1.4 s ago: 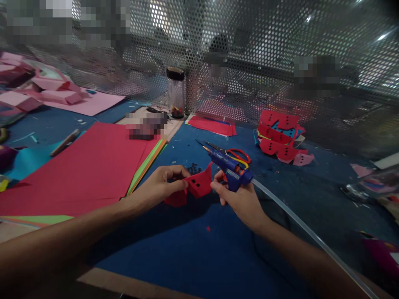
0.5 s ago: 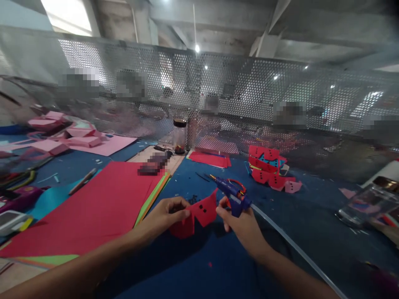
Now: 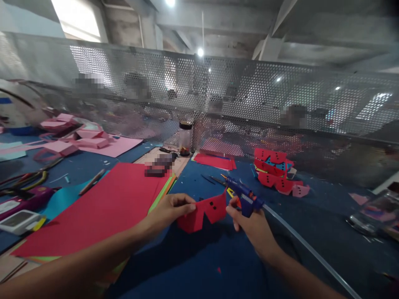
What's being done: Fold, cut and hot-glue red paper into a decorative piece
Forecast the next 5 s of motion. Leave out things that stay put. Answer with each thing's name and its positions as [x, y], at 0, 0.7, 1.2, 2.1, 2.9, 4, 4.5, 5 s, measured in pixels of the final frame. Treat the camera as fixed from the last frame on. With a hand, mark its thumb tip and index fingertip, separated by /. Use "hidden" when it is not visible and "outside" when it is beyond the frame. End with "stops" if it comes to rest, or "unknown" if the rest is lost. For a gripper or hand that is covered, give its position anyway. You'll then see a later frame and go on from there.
red paper cutout with black dots: [203, 212] [183, 187] [182, 188] [188, 198] stops
blue hot glue gun: [244, 194] [235, 204] [230, 211] [229, 217] stops
left hand: [198, 207]/[195, 210] [178, 186]/[178, 189] [177, 186]/[176, 189] [183, 194]/[181, 197] stops
right hand: [227, 205]/[229, 204] [226, 213]/[227, 219] [223, 220]/[225, 229] [221, 225]/[223, 227] [220, 224]/[227, 231] [220, 223]/[232, 232] stops

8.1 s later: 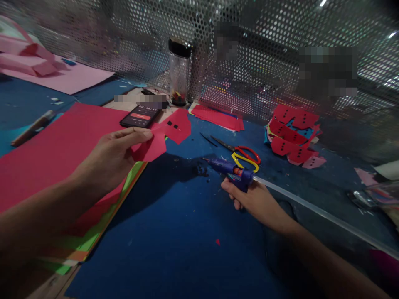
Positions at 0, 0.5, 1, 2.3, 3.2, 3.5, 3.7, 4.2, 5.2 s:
red paper cutout with black dots: [162, 135] [175, 151] [178, 154] stops
blue hot glue gun: [231, 172] [242, 177] [236, 181] [233, 180] stops
left hand: [153, 135]/[153, 137] [167, 148]/[166, 149] [170, 151]/[167, 153] [171, 153]/[167, 154] stops
right hand: [222, 182]/[223, 188] [225, 190]/[226, 190] [222, 192]/[223, 192] [222, 191]/[224, 190] [220, 194]/[223, 193] [219, 195]/[222, 194] [221, 194]/[225, 195] stops

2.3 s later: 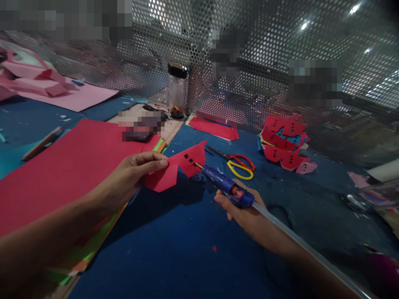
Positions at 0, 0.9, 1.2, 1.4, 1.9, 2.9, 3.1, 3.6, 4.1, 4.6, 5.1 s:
right hand: [217, 197]/[220, 197] [215, 200]/[219, 200] [215, 201]/[218, 200] [217, 199]/[221, 201] [216, 197]/[223, 202] [216, 198]/[222, 202] [217, 199]/[220, 199] [216, 198]/[223, 203] stops

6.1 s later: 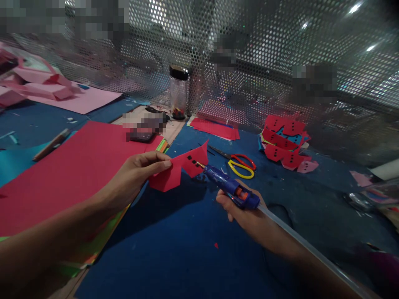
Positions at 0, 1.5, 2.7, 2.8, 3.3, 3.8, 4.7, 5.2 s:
red paper cutout with black dots: [181, 165] [206, 188] [199, 176] stops
blue hot glue gun: [232, 187] [247, 169] [218, 200] stops
left hand: [173, 163]/[171, 165] [186, 179]/[184, 179] [181, 173]/[179, 175] stops
right hand: [218, 198]/[219, 197] [232, 177]/[230, 173] [209, 207]/[219, 212] [209, 206]/[219, 212] [207, 206]/[218, 210] [208, 205]/[220, 210] stops

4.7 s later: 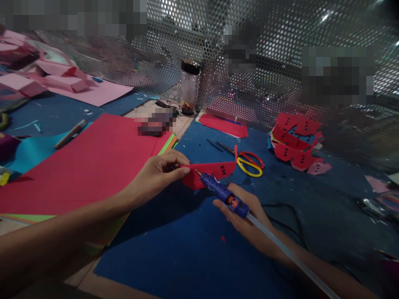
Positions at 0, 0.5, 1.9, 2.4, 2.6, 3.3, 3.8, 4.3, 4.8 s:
red paper cutout with black dots: [209, 173] [209, 173] [193, 143] [179, 133] [182, 135] [184, 137] [192, 149] [202, 165] [205, 170]
blue hot glue gun: [225, 195] [225, 195] [244, 179] [233, 177] [231, 176] [229, 176] [234, 182] [224, 193] [222, 197]
left hand: [192, 168]/[190, 171] [191, 168]/[189, 170] [174, 145]/[174, 144] [161, 136]/[159, 136] [162, 137]/[161, 137] [164, 138]/[163, 140] [172, 147]/[171, 147] [186, 161]/[185, 164] [186, 165]/[188, 166]
right hand: [216, 200]/[230, 207] [216, 201]/[230, 207] [229, 188]/[232, 191] [225, 183]/[230, 192] [224, 183]/[228, 191] [222, 183]/[226, 188] [223, 189]/[229, 197] [218, 201]/[224, 203] [222, 205]/[220, 199]

